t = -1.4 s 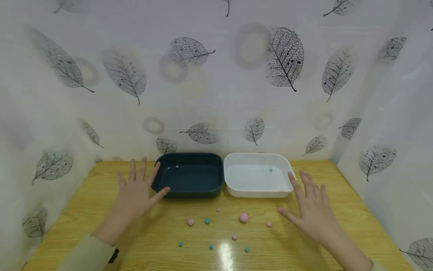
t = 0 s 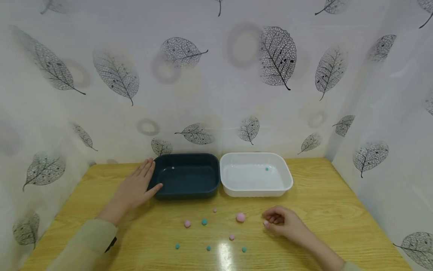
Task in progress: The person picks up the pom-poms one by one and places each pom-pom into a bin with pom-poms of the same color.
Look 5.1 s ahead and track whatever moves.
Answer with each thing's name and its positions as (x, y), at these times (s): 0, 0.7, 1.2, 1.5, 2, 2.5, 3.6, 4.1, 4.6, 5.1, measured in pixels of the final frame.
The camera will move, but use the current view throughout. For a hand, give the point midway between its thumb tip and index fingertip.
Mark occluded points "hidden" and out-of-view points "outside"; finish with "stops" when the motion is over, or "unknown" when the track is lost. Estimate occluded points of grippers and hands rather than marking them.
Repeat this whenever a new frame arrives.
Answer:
small pink pom-pom: (266, 223) (266, 222) (256, 201) (245, 190) (218, 173) (205, 163) (183, 181) stops
right hand: (263, 220) (263, 222) (254, 202) (243, 190) (217, 172) (203, 163) (222, 171) (240, 200) (243, 212) (240, 216)

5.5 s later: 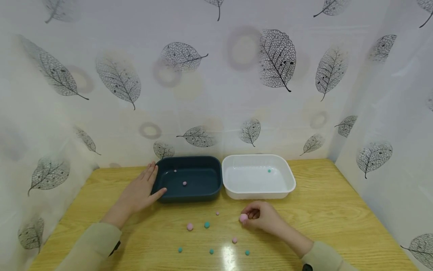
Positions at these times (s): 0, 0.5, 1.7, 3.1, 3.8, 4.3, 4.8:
large pink pom-pom: (244, 218) (241, 214) (208, 164) (205, 185) stops
right hand: (242, 220) (240, 215) (206, 164) (213, 170) (226, 205) (231, 226) (232, 237)

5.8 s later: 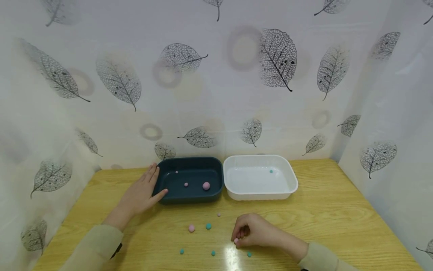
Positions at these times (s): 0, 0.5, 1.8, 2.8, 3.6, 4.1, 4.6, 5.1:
small pink pom-pom: (236, 241) (235, 235) (212, 182) (206, 168) (195, 179) stops
right hand: (233, 244) (233, 239) (210, 183) (206, 166) (207, 177) (208, 189) (213, 205) (217, 212)

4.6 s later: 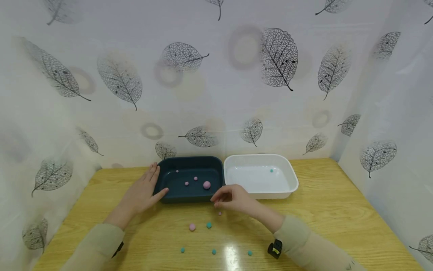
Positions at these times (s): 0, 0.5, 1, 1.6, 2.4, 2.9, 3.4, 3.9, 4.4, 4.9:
tiny pink pom-pom: (219, 214) (219, 214) (219, 214) (220, 215) (217, 216) (209, 205) (206, 178) (208, 160) (209, 161) (200, 175)
right hand: (213, 204) (217, 211) (217, 212) (218, 216) (216, 218) (208, 206) (204, 179) (208, 162) stops

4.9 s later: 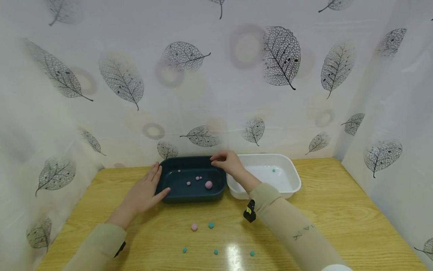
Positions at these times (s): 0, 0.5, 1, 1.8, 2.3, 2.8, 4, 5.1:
medium pink pom-pom: (194, 227) (194, 227) (194, 227) (194, 227) (194, 227) (194, 227) (193, 225) (189, 203)
right hand: (211, 162) (208, 169) (204, 188) (194, 215) (190, 220) (189, 225) (190, 228) (186, 205)

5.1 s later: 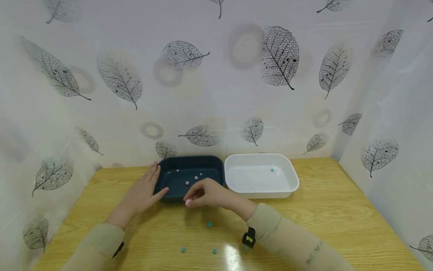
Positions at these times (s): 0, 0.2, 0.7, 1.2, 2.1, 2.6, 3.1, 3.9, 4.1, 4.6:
medium pink pom-pom: (188, 202) (190, 192) (199, 174) (205, 167) (202, 178) stops
right hand: (185, 205) (186, 194) (196, 174) (203, 166) (213, 160) (236, 158) (264, 163) (284, 170) (284, 171) unknown

